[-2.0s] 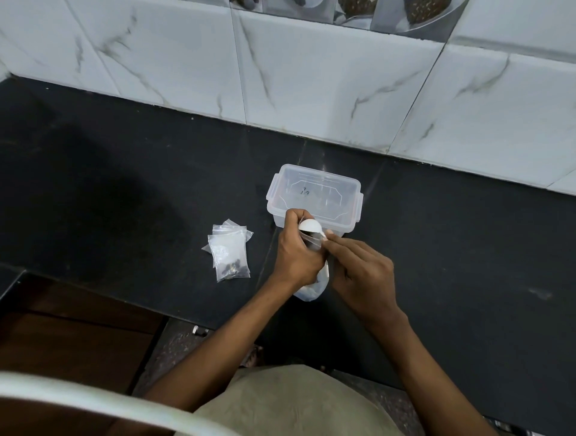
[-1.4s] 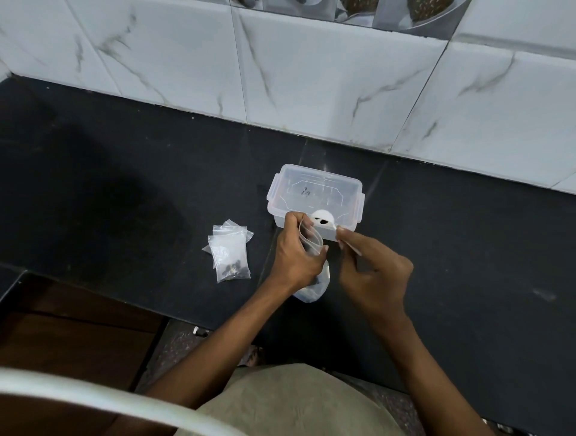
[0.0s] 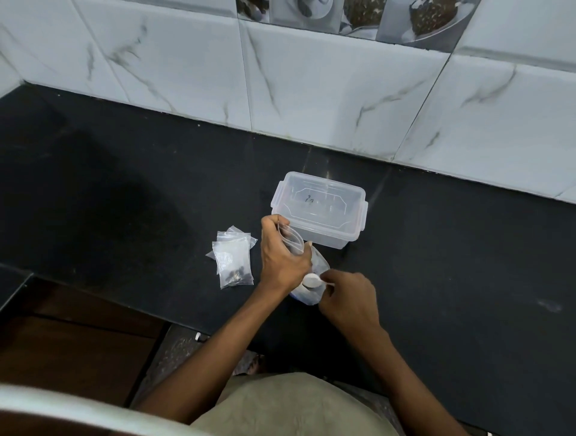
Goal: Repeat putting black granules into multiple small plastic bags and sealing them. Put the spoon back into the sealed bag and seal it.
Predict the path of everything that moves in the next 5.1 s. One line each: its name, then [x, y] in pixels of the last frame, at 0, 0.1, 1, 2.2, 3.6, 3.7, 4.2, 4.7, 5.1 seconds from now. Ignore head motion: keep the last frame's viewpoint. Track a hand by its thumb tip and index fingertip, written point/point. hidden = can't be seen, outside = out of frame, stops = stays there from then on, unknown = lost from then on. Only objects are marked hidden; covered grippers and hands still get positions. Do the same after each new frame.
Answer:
white plastic measuring spoon: [315, 281] [312, 281] [327, 281] [327, 281] [327, 281] [327, 281] [327, 281] [327, 281] [340, 277]
small clear bag of black granules: [292, 239] [294, 234] [327, 211] [339, 181] [279, 227] [269, 240] [236, 270] [246, 273] [237, 279]
large clear bag with blue zipper: [310, 283] [310, 283] [310, 283] [310, 283] [310, 283] [310, 283] [310, 283] [310, 283] [306, 264]
left hand: [311, 244]/[287, 223] [313, 240]/[288, 218] [327, 178]/[325, 183] [340, 147]/[341, 145] [267, 202]/[271, 205] [258, 216]/[262, 220] [216, 268]/[213, 256] [235, 276]/[243, 266] [285, 280]/[289, 275]
right hand: [319, 288]/[318, 276] [312, 290]/[315, 277] [350, 194]/[346, 192] [353, 145]/[359, 149] [285, 206]/[291, 212] [277, 222]/[279, 226] [248, 257]/[238, 255] [280, 265]/[273, 250] [336, 274]/[335, 262]

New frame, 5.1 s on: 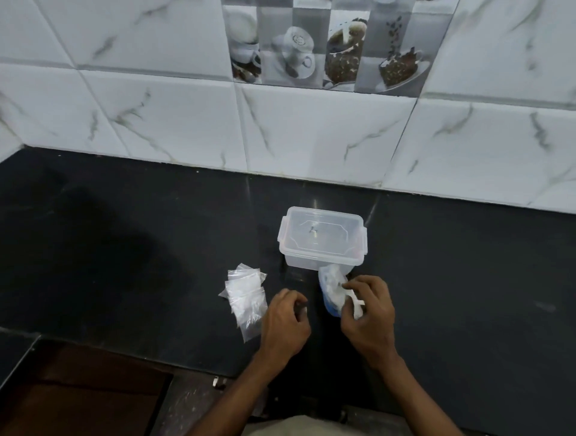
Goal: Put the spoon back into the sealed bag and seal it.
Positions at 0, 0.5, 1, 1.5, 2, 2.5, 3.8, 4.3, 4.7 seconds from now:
white plastic measuring spoon: [355, 300] [355, 303] [360, 299] [391, 277] [379, 263] stops
large clear bag with blue zipper: [337, 289] [342, 289] [344, 294] [358, 302] [371, 307] [387, 303] [386, 293] [396, 297] [381, 293]
left hand: [300, 311]/[304, 305] [346, 294]/[328, 286] [326, 304]/[318, 292] [337, 310]/[333, 298] [344, 311]/[347, 300] [368, 288]/[358, 292] [354, 284]/[351, 289] [384, 305]/[373, 292] [346, 285]/[345, 280]
right hand: [350, 298]/[348, 287] [355, 308]/[354, 297] [376, 306]/[370, 301] [399, 285]/[399, 276] [385, 295]/[379, 276] [392, 289]/[381, 283] [394, 296]/[409, 297] [409, 298]/[414, 295] [384, 300]/[391, 298]

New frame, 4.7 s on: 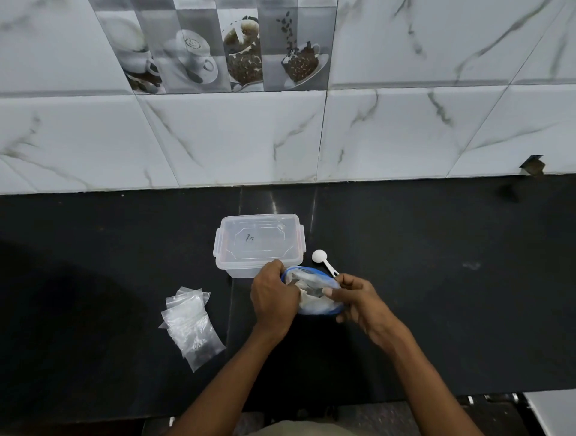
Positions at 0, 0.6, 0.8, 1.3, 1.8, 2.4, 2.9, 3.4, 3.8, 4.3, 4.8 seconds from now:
large clear bag with blue zipper: [314, 291] [325, 290] [327, 291] [346, 299] [366, 312] [343, 299] [350, 302] [348, 304] [342, 311] [309, 305] [328, 294]
left hand: [287, 288]/[283, 284] [289, 286]/[297, 283] [305, 287]/[315, 276] [313, 281]/[321, 283] [316, 295]/[317, 281] [328, 297]/[341, 287] [311, 295]/[322, 287] [297, 269]/[303, 283] [298, 276]/[301, 283] [272, 278]/[276, 283] [301, 293]/[297, 298]
right hand: [321, 297]/[329, 293] [357, 296]/[360, 291] [346, 293]/[352, 287] [378, 293]/[369, 267] [403, 301]/[399, 279] [375, 278]/[377, 266] [382, 282]/[384, 279] [396, 279]/[395, 275] [372, 281]/[369, 287] [374, 280]/[372, 291] [367, 301]/[364, 305]

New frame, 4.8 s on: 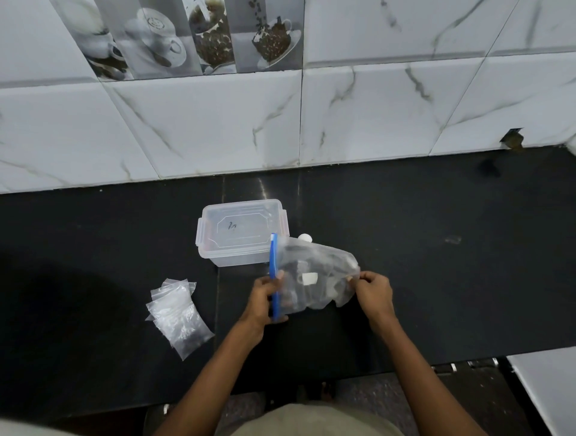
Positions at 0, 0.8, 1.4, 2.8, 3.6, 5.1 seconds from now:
large clear bag with blue zipper: [312, 276] [320, 276] [331, 295] [344, 305] [342, 287] [326, 283]
left hand: [285, 277]/[283, 282] [291, 298]/[277, 289] [313, 290]/[306, 256] [314, 263]/[317, 262] [322, 294]/[322, 291] [279, 256]/[292, 265]
right hand: [352, 280]/[348, 285] [354, 307]/[360, 289] [330, 256]/[329, 258] [349, 243]/[352, 249] [388, 232]/[382, 244] [367, 260]/[364, 266]

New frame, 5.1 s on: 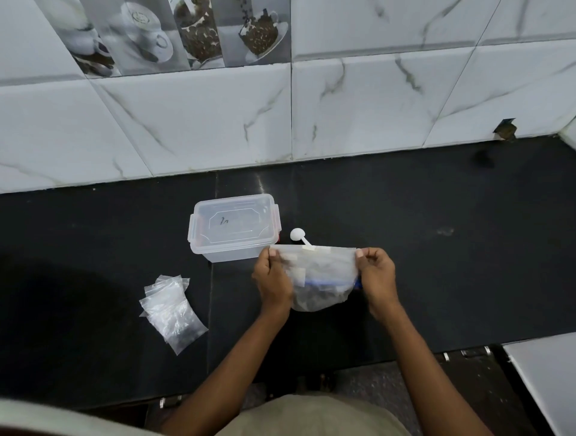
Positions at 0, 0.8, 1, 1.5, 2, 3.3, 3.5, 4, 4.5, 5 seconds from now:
large clear bag with blue zipper: [317, 276] [308, 266] [307, 268] [311, 266] [324, 263] [341, 235] [342, 236] [342, 236] [353, 237] [353, 237]
left hand: [270, 251]/[283, 259] [256, 253]/[267, 260] [254, 251]/[265, 258] [262, 243]/[272, 254] [287, 233]/[294, 251] [343, 255]/[334, 227] [341, 253]/[333, 228] [344, 250]/[332, 226] [305, 232]/[311, 221] [196, 239]/[183, 221]
right hand: [358, 252]/[355, 258] [333, 271]/[331, 277] [333, 284]/[335, 284] [341, 281]/[337, 270] [359, 269]/[354, 254] [344, 239]/[343, 220] [342, 243]/[346, 224] [352, 241]/[362, 220] [319, 230]/[313, 219] [260, 232]/[271, 220]

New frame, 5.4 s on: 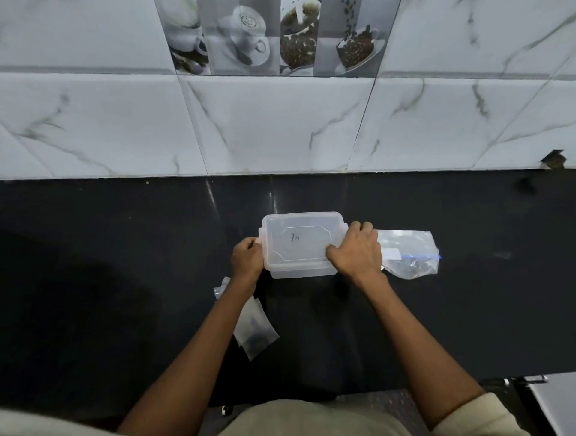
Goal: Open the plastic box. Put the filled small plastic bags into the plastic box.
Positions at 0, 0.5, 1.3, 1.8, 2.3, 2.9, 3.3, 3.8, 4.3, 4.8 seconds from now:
small clear bag of black granules: [256, 333] [256, 333] [256, 333] [256, 333] [256, 333] [249, 334] [252, 334] [251, 329] [252, 335] [261, 319]
clear plastic box lid: [303, 240] [302, 241] [308, 259] [325, 306] [318, 311] [324, 309] stops
left hand: [256, 245]/[265, 246] [258, 233]/[267, 233] [276, 241]/[269, 237] [260, 243]/[270, 245] [243, 248]/[246, 239] [198, 304]/[196, 291] [230, 307]/[217, 298] [220, 297]/[224, 294] [229, 300]/[216, 289] [221, 292]/[225, 300]
right hand: [331, 245]/[350, 234] [331, 219]/[337, 212] [338, 230]/[341, 210] [389, 322]/[366, 313] [343, 313]/[333, 305] [250, 323]/[255, 306] [248, 327]/[250, 309] [243, 316]/[250, 299] [252, 311]/[254, 305] [262, 306]/[260, 297]

